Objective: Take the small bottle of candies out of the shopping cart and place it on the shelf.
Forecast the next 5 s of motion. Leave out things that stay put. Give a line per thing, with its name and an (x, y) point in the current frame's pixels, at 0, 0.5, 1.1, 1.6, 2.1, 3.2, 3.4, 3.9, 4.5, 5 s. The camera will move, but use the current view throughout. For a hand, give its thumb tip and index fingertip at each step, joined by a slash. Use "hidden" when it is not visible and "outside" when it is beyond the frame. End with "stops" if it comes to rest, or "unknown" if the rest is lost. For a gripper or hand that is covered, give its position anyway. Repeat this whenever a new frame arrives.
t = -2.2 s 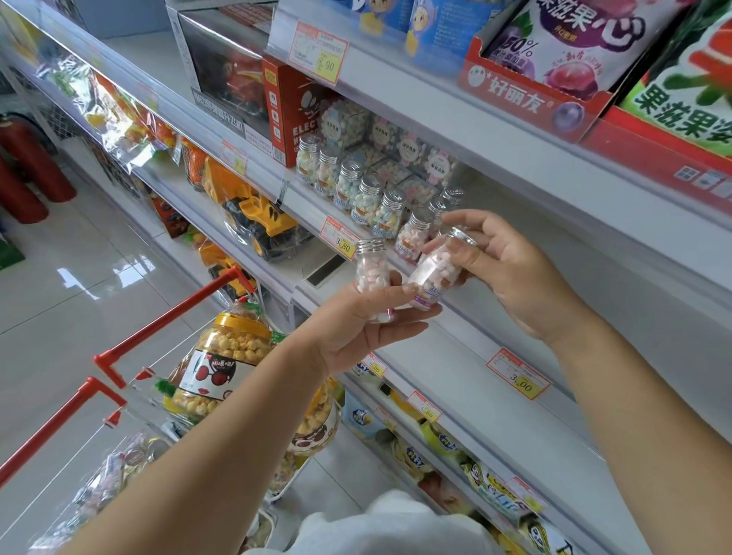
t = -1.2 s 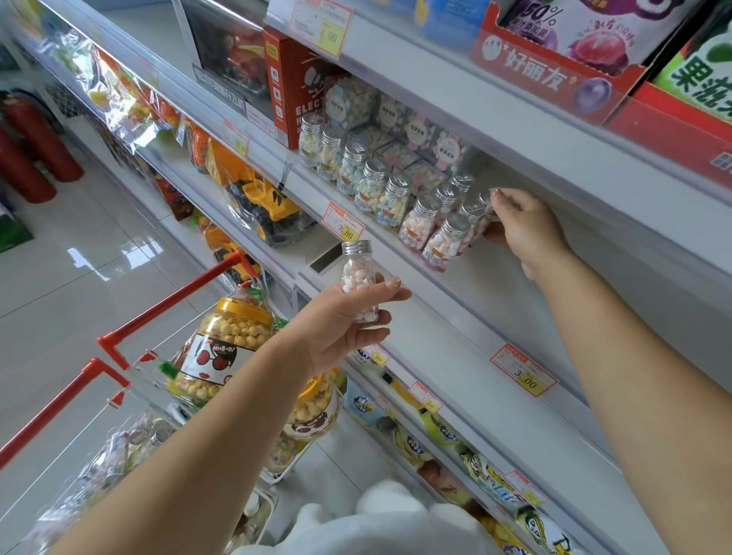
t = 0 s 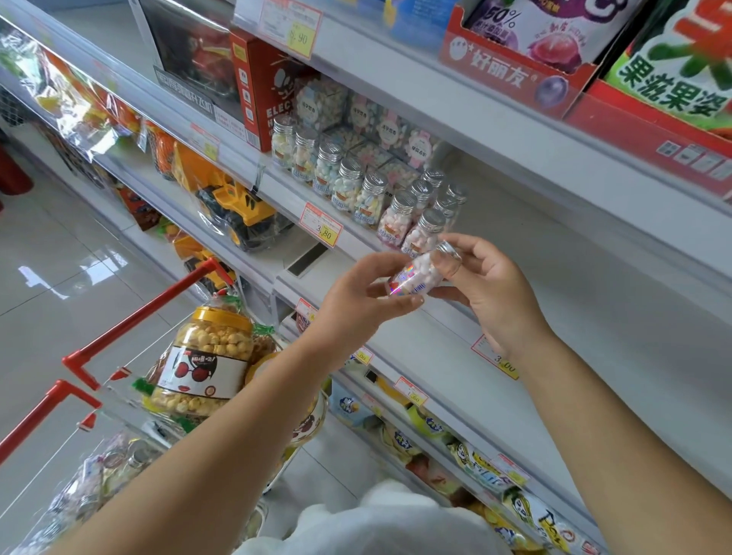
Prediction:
small bottle of pink candies: (421, 272) (498, 240) (457, 178) (446, 172) hidden hidden hidden hidden hidden hidden
small bottle of pink candies: hidden hidden hidden hidden hidden hidden hidden outside outside (87, 547)
small bottle of pink candies: hidden hidden hidden hidden hidden (104, 543) (104, 543) (95, 548) (94, 552) outside
left hand: (418, 302)/(412, 265) (419, 275)/(420, 258) (360, 280)/(362, 264) (344, 287)/(346, 271) (215, 359)/(221, 342) outside outside outside outside outside
right hand: (436, 255)/(434, 238) (504, 236)/(511, 215) (455, 202)/(448, 182) (458, 193)/(442, 173) (321, 292)/(297, 277) outside outside outside/(111, 535) outside/(102, 529) (113, 547)/(98, 525)

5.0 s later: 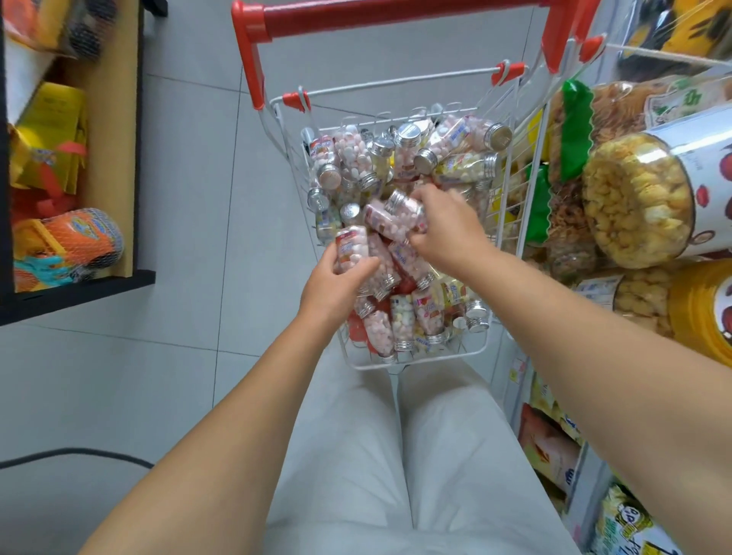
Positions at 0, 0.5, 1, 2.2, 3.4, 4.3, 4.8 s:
small bottle of pink candies: (408, 211) (420, 213) outside hidden hidden hidden hidden
small bottle of pink candies: (385, 220) (386, 210) (639, 333) hidden hidden hidden hidden
small bottle of pink candies: (351, 258) (350, 267) (536, 312) hidden hidden hidden hidden
small bottle of pink candies: (351, 249) (330, 242) (539, 258) hidden hidden hidden hidden
left hand: (380, 259)/(362, 243) (363, 256)/(352, 246) (612, 303)/(558, 273) unknown
right hand: (410, 231)/(413, 193) (404, 242)/(422, 209) (692, 376)/(729, 306) unknown

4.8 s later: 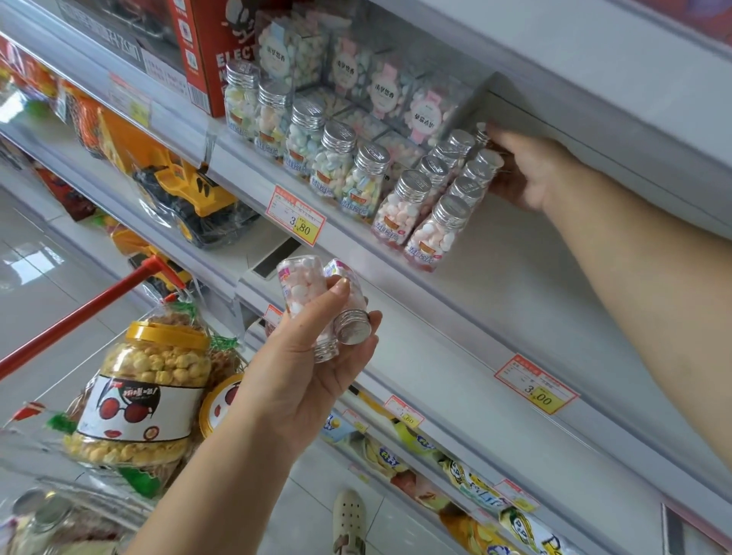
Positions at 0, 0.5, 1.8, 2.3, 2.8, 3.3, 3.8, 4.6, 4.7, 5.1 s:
small bottle of pink candies: (348, 303) (358, 301) (542, 278) (545, 275) (535, 235) (502, 182) (497, 149) stops
small bottle of pink candies: (307, 302) (319, 299) (376, 318) (361, 313) (360, 307) (348, 312) (359, 315) (441, 304) (454, 305) (539, 220)
left hand: (350, 289)/(350, 282) (363, 283)/(368, 281) (427, 324)/(420, 318) (410, 319)/(404, 314) (407, 307)/(400, 304) (366, 279)/(389, 303) (363, 280)/(398, 301) (417, 318)/(425, 298) (432, 321)/(431, 289) (398, 293)/(395, 256)
right hand: (476, 126)/(474, 138) (524, 111)/(510, 132) (553, 216)/(542, 237) (526, 258)/(568, 257) (515, 233)/(538, 194) (509, 153)/(509, 151) (525, 137)/(512, 158) (476, 315)/(478, 276) (499, 297)/(496, 263) (546, 205)/(557, 184)

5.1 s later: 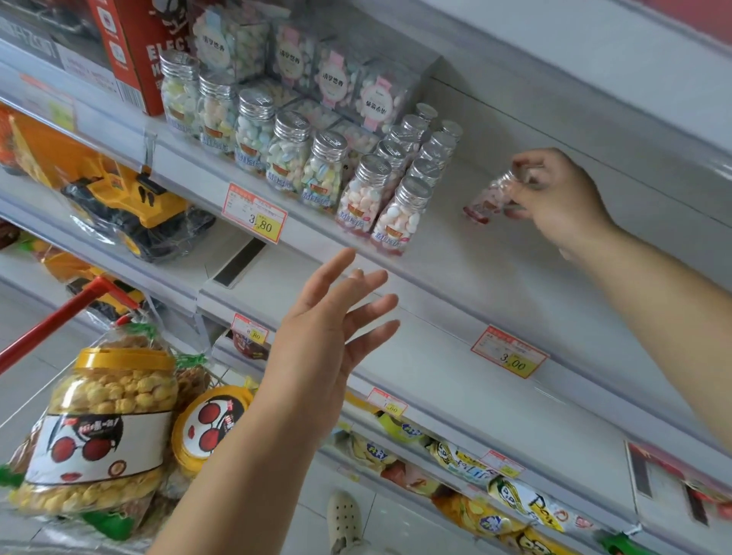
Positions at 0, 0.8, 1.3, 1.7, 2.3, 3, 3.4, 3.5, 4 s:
small bottle of pink candies: (495, 197) (438, 104) (429, 101) hidden hidden hidden hidden hidden hidden
left hand: (372, 278)/(364, 242) (313, 268)/(309, 235) (286, 272)/(285, 243) (24, 510)/(49, 478) outside outside outside outside outside
right hand: (500, 182)/(508, 161) (424, 104)/(427, 109) (457, 91)/(459, 93) (156, 450)/(123, 449) outside outside outside outside outside

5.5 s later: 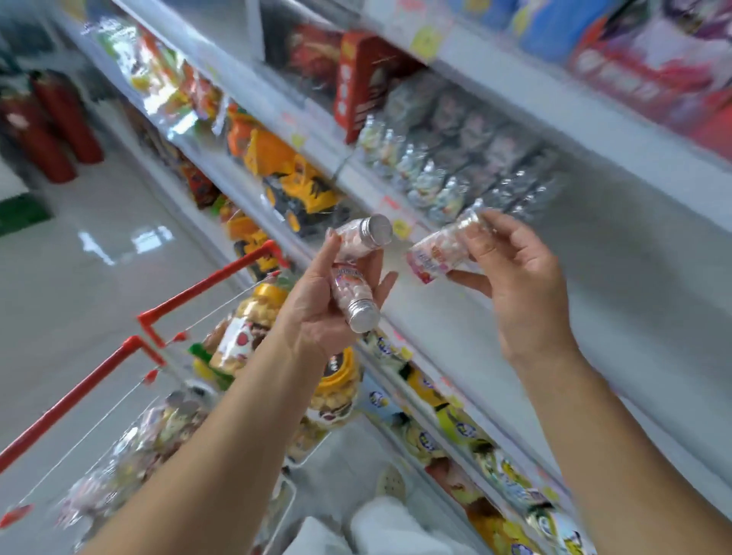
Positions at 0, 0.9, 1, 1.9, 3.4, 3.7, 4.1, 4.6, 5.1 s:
small bottle of pink candies: (444, 248) (576, 210) (572, 199) (565, 180) stops
small bottle of pink candies: (360, 237) (441, 226) (445, 226) (475, 258) (590, 207) (580, 188) (568, 158) (560, 151) (560, 151)
small bottle of pink candies: (353, 295) (426, 278) (429, 278) (456, 310) (431, 271) (425, 276) (426, 275) (435, 268) (457, 273)
left hand: (344, 230)/(368, 237) (428, 219)/(439, 230) (432, 219)/(443, 229) (468, 252)/(475, 262) (423, 239)/(433, 238) (416, 244)/(426, 242) (416, 245)/(425, 242) (421, 241)/(437, 240) (428, 252)/(457, 255)
right hand: (469, 229)/(472, 216) (590, 183)/(588, 192) (583, 176)/(581, 184) (535, 235)/(528, 229) (601, 196)/(607, 179) (597, 169)/(589, 171) (566, 155)/(563, 159) (600, 150)/(586, 163) (473, 265)/(473, 242)

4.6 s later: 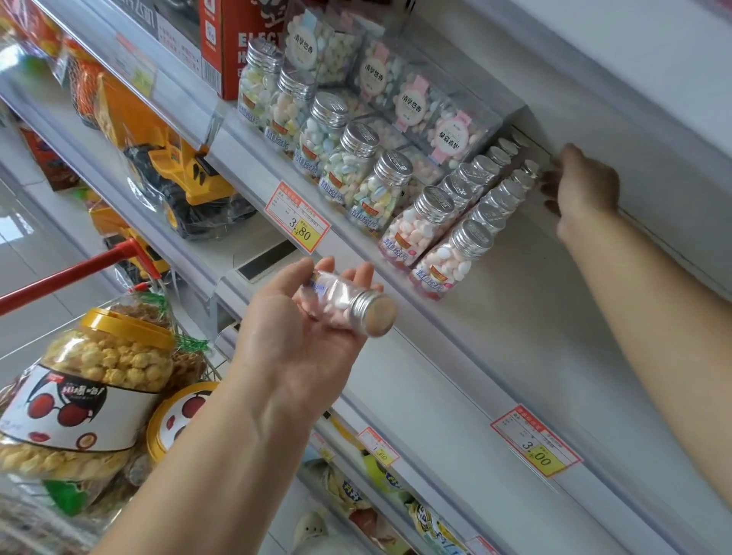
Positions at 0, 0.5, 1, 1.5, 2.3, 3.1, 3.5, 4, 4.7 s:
small bottle of pink candies: (347, 303) (377, 322) (487, 336) (556, 244) (537, 196) (533, 171) (546, 172) hidden hidden
left hand: (323, 258)/(350, 257) (334, 277)/(380, 283) (442, 356)/(445, 312) (393, 305)/(404, 298) (386, 283)/(395, 276) (384, 283)/(395, 277) (255, 340)/(279, 329) outside outside
right hand: (561, 145)/(541, 163) (405, 315)/(407, 272) (521, 323)/(522, 287) (561, 233)/(581, 207) (550, 174)/(540, 183) (542, 164)/(531, 173) (539, 263)/(540, 249) outside outside

